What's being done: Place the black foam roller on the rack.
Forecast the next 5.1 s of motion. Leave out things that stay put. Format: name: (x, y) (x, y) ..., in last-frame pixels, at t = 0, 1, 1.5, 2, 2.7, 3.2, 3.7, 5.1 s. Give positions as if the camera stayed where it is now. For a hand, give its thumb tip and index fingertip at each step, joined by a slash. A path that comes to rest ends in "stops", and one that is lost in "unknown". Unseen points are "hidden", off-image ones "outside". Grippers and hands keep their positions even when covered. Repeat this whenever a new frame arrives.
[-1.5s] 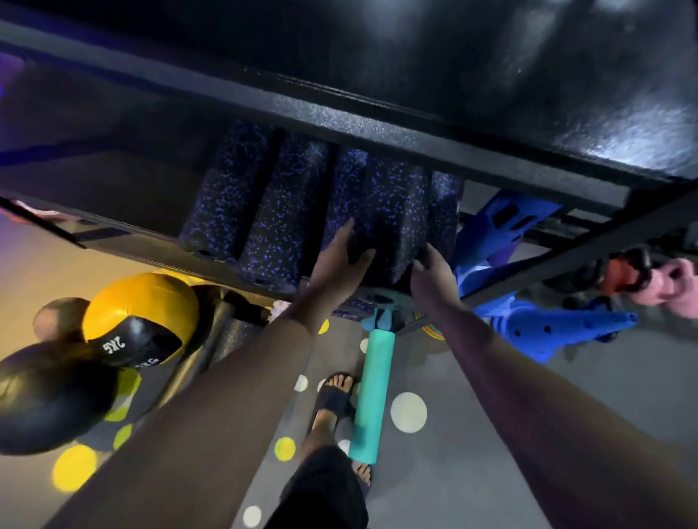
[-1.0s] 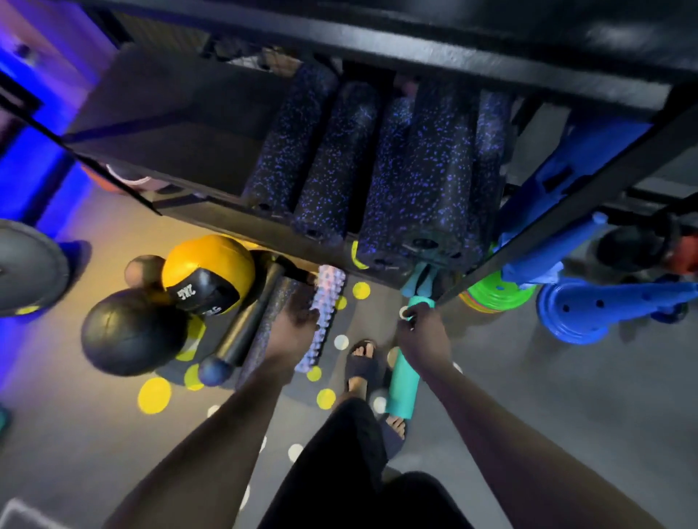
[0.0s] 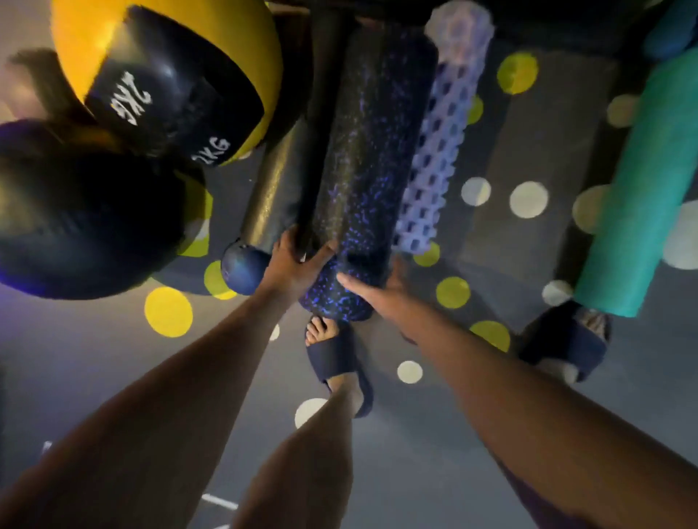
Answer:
black speckled foam roller: (369, 169) hidden hidden hidden hidden hidden outside outside
plain black foam roller: (289, 147) (289, 147) (289, 147) (289, 147) (289, 147) (304, 150) outside hidden

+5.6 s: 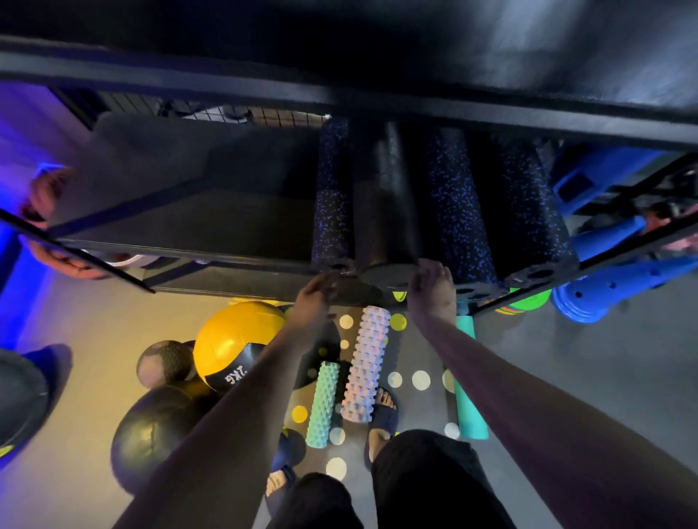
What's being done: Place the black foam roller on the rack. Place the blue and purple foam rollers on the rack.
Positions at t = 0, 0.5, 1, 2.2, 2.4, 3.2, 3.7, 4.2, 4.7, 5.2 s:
light blue knobbly foam roller: (323, 404) (323, 404) (323, 404) (268, 451) (190, 437) (224, 179) (514, 5) (509, 18) (515, 6) (536, 32)
purple knobbly foam roller: (365, 363) (365, 363) (365, 363) (322, 439) (275, 404) (374, 158) outside outside outside outside
left hand: (330, 296)/(337, 278) (241, 445)/(250, 436) (291, 443)/(288, 432) (280, 493)/(244, 463) (187, 509)/(150, 473) (164, 302)/(92, 221) outside outside outside (452, 390)/(449, 369)
right hand: (417, 276)/(417, 266) (347, 442)/(347, 429) (357, 448)/(372, 442) (337, 520)/(373, 477) outside/(350, 460) (386, 410)/(478, 341) outside outside outside (533, 430)/(549, 427)

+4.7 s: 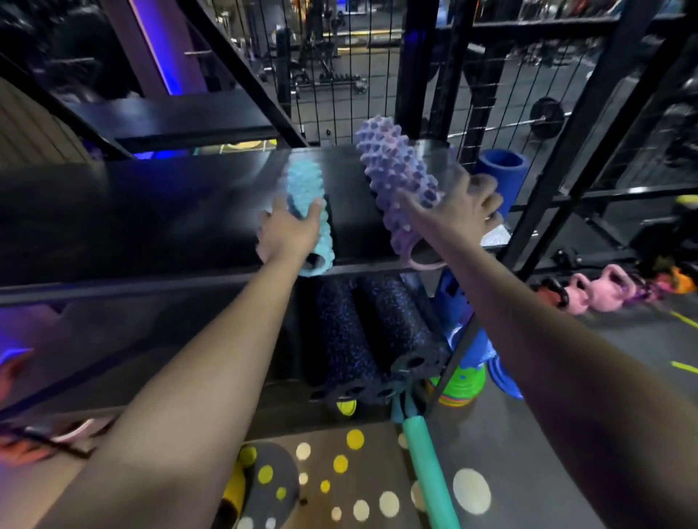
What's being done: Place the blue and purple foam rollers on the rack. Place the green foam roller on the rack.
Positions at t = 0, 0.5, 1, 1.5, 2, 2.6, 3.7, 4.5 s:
light blue knobbly foam roller: (309, 213) (330, 220) stops
purple knobbly foam roller: (401, 188) (429, 245) (429, 245) (429, 245) (429, 245) (429, 245) (395, 187) (405, 182)
smooth green foam roller: (430, 471) (430, 471) (430, 471) (425, 475) outside (133, 407) (304, 215) (295, 206)
left hand: (318, 200)/(281, 197) (327, 481)/(325, 463) (387, 512)/(391, 509) outside/(409, 525) outside/(349, 497) (118, 478)/(90, 384) (315, 173)/(306, 186) (244, 243)/(241, 241)
right hand: (402, 192)/(457, 171) (407, 506)/(423, 501) outside outside outside (291, 442)/(319, 344) (387, 217)/(416, 180) (348, 196)/(355, 186)

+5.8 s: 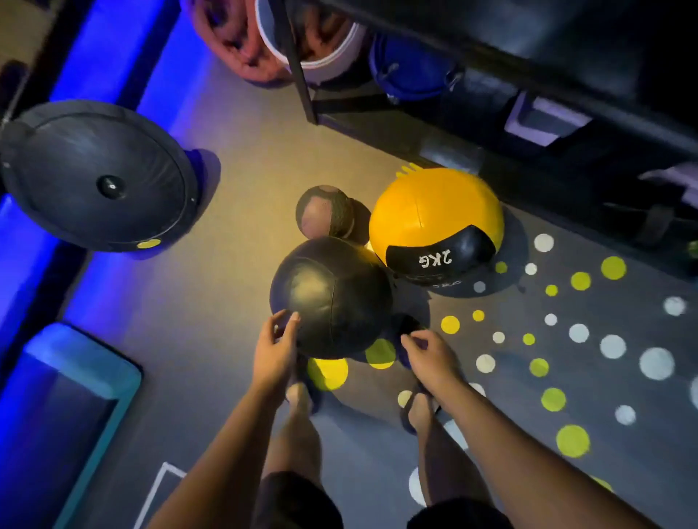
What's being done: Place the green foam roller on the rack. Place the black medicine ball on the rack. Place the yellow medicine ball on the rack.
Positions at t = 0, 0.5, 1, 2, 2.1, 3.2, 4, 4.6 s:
black medicine ball: (330, 297) (334, 295) (245, 308) outside outside outside outside outside
left hand: (300, 313)/(295, 313) (279, 254)/(296, 268) (147, 256)/(180, 268) outside outside outside (438, 144)/(434, 152) (426, 172)/(428, 193)
right hand: (406, 339)/(408, 344) (381, 261)/(395, 273) (314, 251)/(344, 263) outside outside outside (487, 224)/(499, 234) (507, 242)/(491, 262)

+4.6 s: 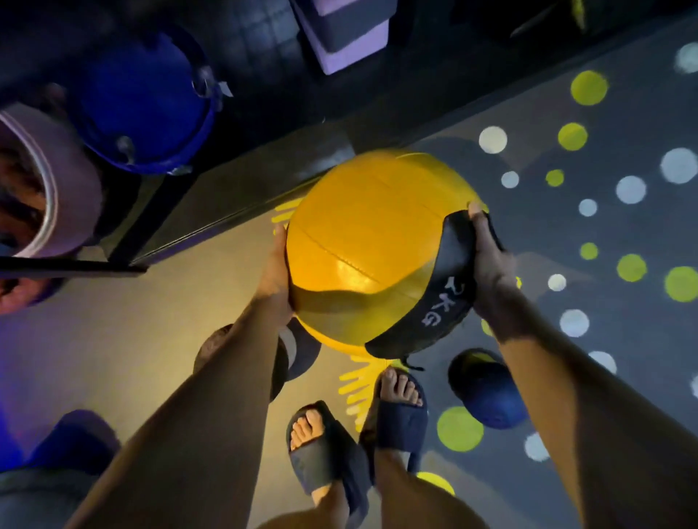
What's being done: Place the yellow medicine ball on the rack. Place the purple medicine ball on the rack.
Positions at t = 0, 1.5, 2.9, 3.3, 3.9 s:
purple and black medicine ball: (224, 354) (224, 354) (224, 354) (256, 407) hidden

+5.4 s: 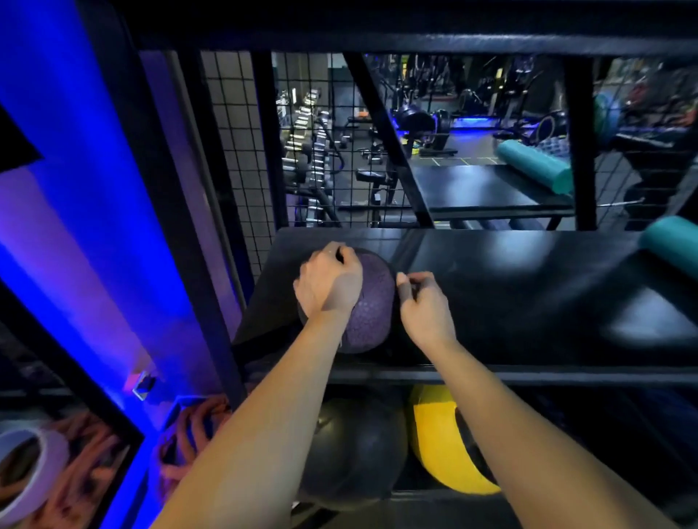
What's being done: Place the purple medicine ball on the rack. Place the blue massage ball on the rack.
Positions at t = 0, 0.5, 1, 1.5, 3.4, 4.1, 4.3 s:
purple and black medicine ball: (354, 302) (353, 309) hidden hidden (343, 290) stops
small blue massage ball: outside outside outside outside (449, 306) (438, 301) (450, 306)
left hand: (342, 246)/(347, 247) (400, 251)/(392, 229) outside outside (462, 280)/(459, 275) (439, 272)/(441, 266) (466, 279)/(455, 276)
right hand: (403, 273)/(404, 282) (501, 353)/(492, 334) outside outside (462, 326)/(461, 288) (457, 319)/(467, 272) (510, 323)/(513, 295)

